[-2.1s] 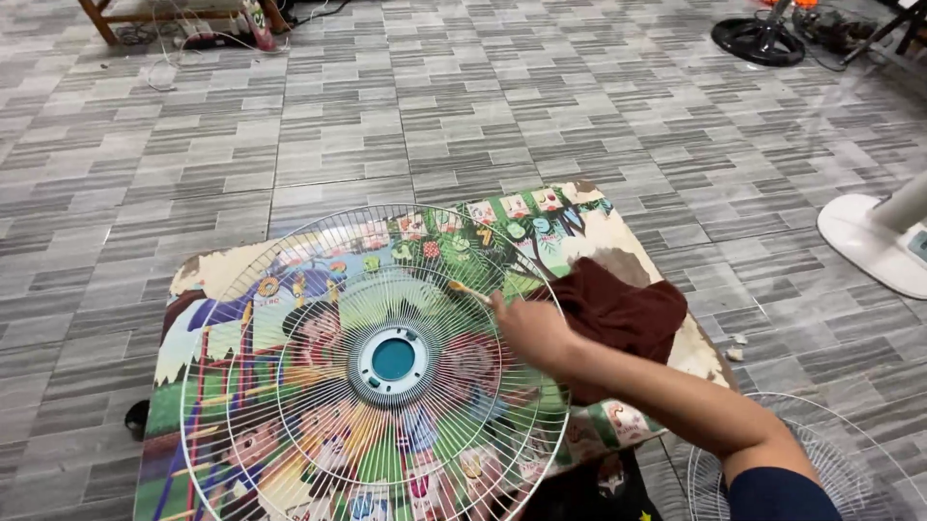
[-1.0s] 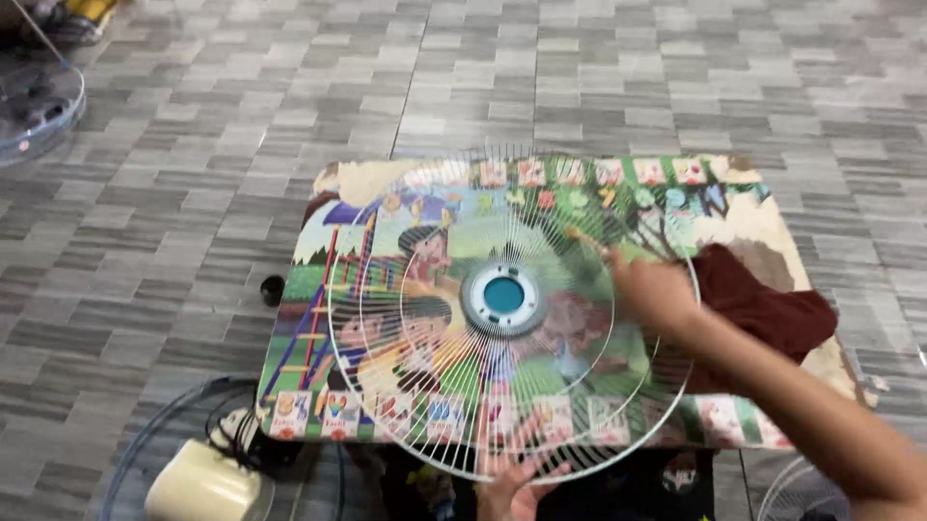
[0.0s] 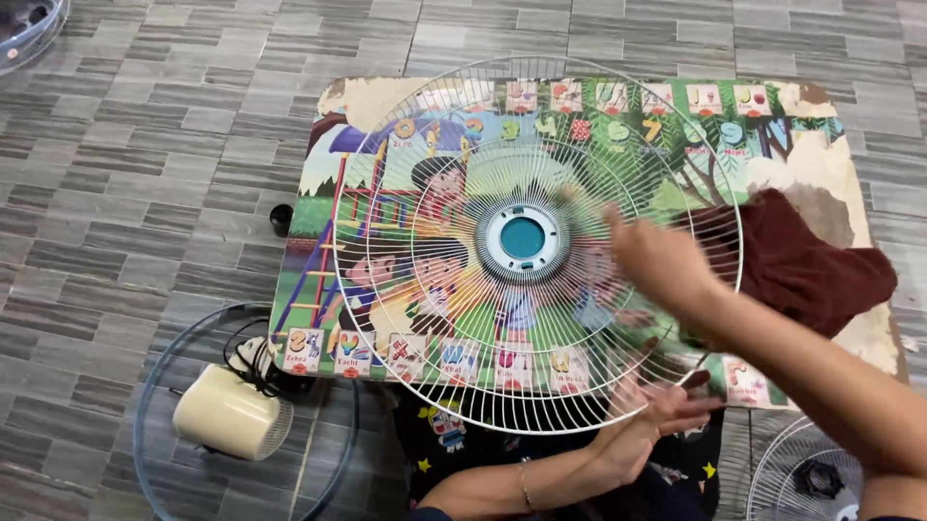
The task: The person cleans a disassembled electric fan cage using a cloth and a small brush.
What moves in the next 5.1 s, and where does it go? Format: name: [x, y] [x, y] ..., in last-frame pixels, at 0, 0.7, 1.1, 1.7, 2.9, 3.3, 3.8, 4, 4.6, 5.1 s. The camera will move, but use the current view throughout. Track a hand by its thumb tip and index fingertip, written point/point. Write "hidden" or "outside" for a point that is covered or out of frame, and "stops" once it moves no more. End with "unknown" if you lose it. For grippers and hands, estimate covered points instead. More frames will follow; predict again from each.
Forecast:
orange and white toothbrush: [588, 205] [618, 185] [617, 178] [553, 120] [549, 115] [549, 116] [551, 112] [553, 109] [550, 116] [546, 118]
left hand: [674, 396]/[699, 382] [468, 385]/[458, 340] [553, 394]/[527, 349] [619, 401]/[636, 372] [688, 400]/[726, 335] [678, 391]/[721, 327] [672, 407]/[729, 336] [672, 408]/[729, 336] [679, 412]/[730, 340] [678, 404]/[717, 327]
right hand: [637, 248]/[614, 201] [645, 240]/[626, 198] [646, 239]/[627, 197] [573, 159]/[575, 137] [562, 158]/[571, 117] [563, 156]/[573, 119] [574, 154]/[575, 117] [573, 155]/[575, 118] [569, 156]/[572, 132] [564, 155]/[567, 142]

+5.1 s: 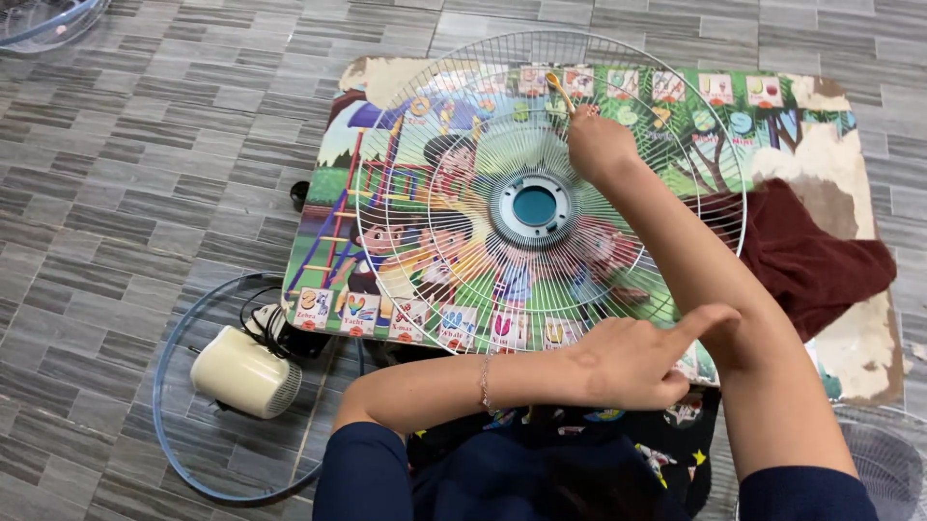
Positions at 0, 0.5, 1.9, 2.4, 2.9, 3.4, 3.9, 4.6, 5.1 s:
white wire fan grille with teal hub: [536, 204] [536, 204] [542, 211] [520, 215] [517, 212] [508, 217] [499, 230] [506, 224] [508, 212]
orange and white toothbrush: [566, 98] [574, 94] [576, 153] [552, 181] [540, 164] [564, 138] [534, 193] [560, 153] [549, 147]
left hand: [683, 381]/[727, 305] [675, 387]/[736, 313] [592, 387]/[596, 331] [597, 395]/[637, 339] [621, 375]/[636, 335] [628, 359]/[630, 334] [628, 353]/[625, 331] [635, 358]/[637, 327] [651, 358]/[645, 314]
right hand: [583, 137]/[587, 123] [590, 132]/[594, 116] [598, 198]/[599, 155] [576, 216]/[574, 176] [567, 211]/[565, 168] [596, 185]/[580, 141] [574, 226]/[558, 189] [578, 195]/[570, 158] [574, 188]/[569, 152]

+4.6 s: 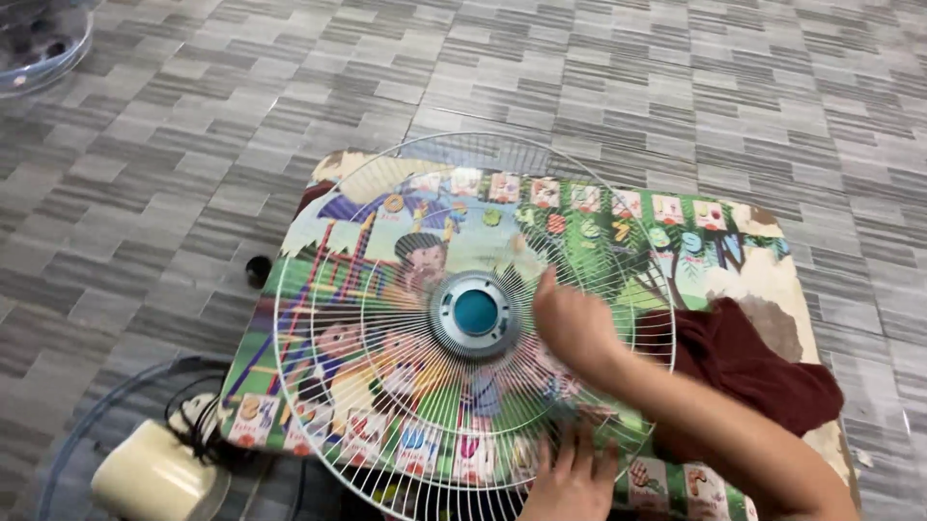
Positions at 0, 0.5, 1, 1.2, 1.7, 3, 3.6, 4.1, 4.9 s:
white wire fan grille with teal hub: [474, 314] [471, 309] [452, 334] [459, 343] [462, 316] [465, 327] [469, 319] [470, 324] [459, 322]
orange and white toothbrush: [535, 260] [524, 254] [531, 252] [510, 306] [534, 267] [491, 308] [477, 282] [488, 313] [482, 305]
left hand: [606, 475]/[607, 439] [624, 480]/[615, 428] [524, 483]/[517, 431] [464, 517]/[460, 432] [535, 499]/[550, 461] outside/[500, 502] outside/[513, 484] outside/[515, 489] [565, 504]/[552, 453]
right hand: [551, 303]/[544, 266] [548, 297]/[543, 261] [546, 289]/[553, 282] [538, 337]/[535, 308] [551, 309]/[550, 273] [510, 363]/[512, 312] [510, 317]/[498, 275] [512, 355]/[513, 311] [508, 337]/[513, 321]

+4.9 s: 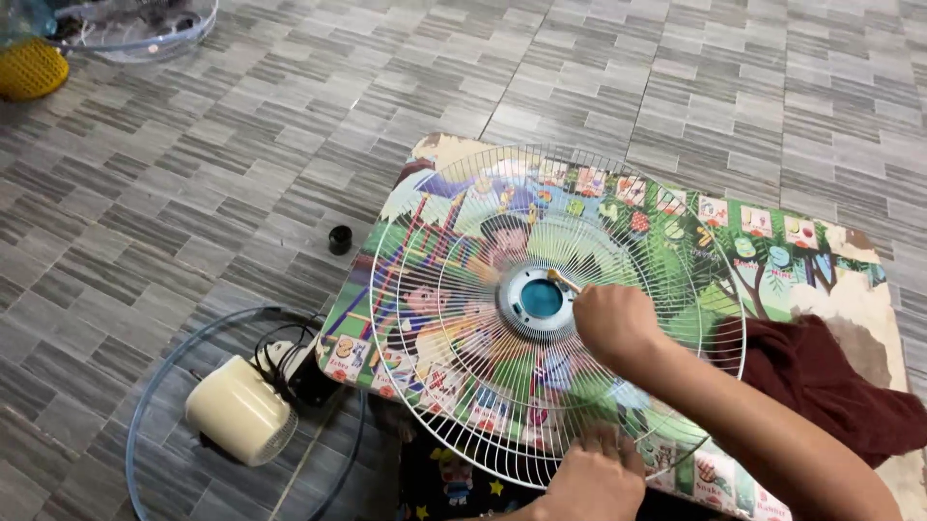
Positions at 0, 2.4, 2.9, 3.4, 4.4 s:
white wire fan grille with teal hub: [542, 301] [541, 306] [524, 315] [551, 305] [553, 309]
orange and white toothbrush: [571, 285] [630, 371] [615, 385] [610, 359] [599, 302]
left hand: [632, 485]/[620, 437] [450, 383]/[445, 387] [472, 387]/[465, 398] [534, 394]/[535, 391] [570, 487]/[581, 473]
right hand: [594, 317]/[598, 304] [655, 428]/[646, 382] [646, 437]/[637, 397] unknown

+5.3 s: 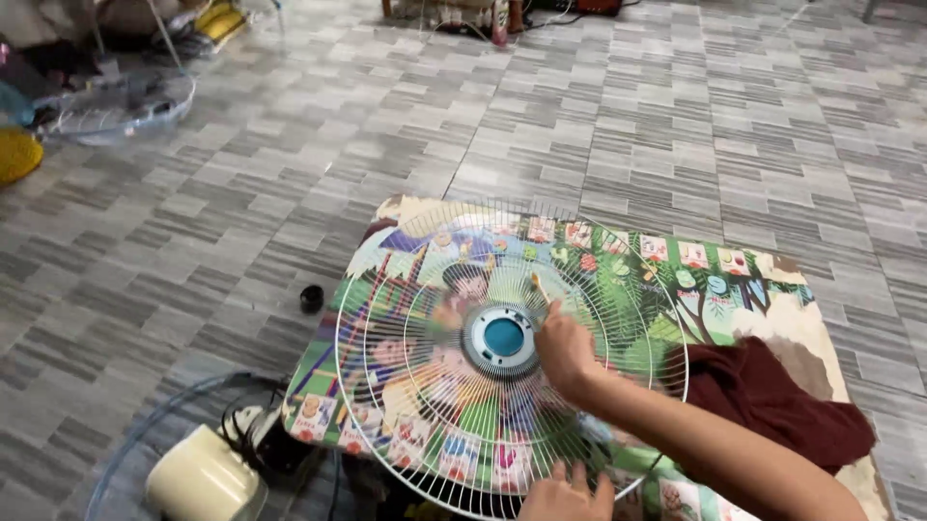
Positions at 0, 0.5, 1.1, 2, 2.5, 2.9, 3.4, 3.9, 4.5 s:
orange and white toothbrush: [545, 295] [531, 302] [528, 292] [532, 318] [534, 317] [529, 302] [527, 310] [519, 315] [513, 320]
left hand: [594, 506]/[599, 480] outside/[619, 485] outside outside outside outside outside [632, 519]/[632, 492] outside/[618, 506]
right hand: [562, 335]/[555, 304] [557, 334]/[546, 301] [546, 319]/[545, 294] [560, 359]/[549, 322] [560, 358]/[551, 323] [550, 331]/[544, 299] [548, 345]/[542, 310] [541, 350]/[535, 314] [534, 355]/[529, 324]

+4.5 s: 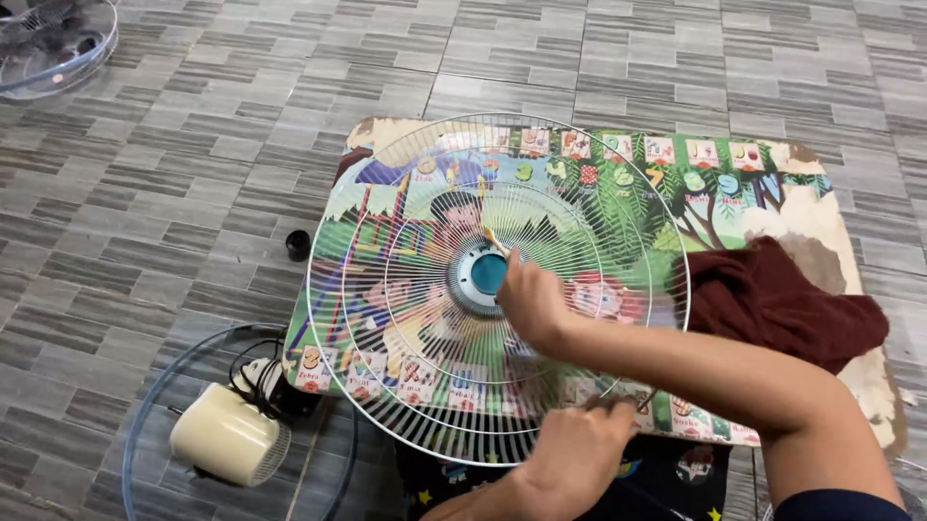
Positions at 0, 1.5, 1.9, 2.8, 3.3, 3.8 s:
white wire fan grille with teal hub: [491, 276] [493, 286] [512, 297] [507, 272] [512, 280] [505, 286]
orange and white toothbrush: [501, 247] [484, 205] [511, 266] [512, 239] [528, 209] [511, 215]
left hand: [618, 444]/[615, 425] [529, 462]/[542, 428] [572, 470]/[579, 444] [600, 442]/[596, 409] [560, 478]/[569, 399] [550, 448]/[563, 412]
right hand: [526, 282]/[518, 250] [513, 234]/[505, 203] [541, 307]/[530, 268] [531, 277]/[528, 238] [545, 250]/[546, 231] [527, 262]/[526, 233]

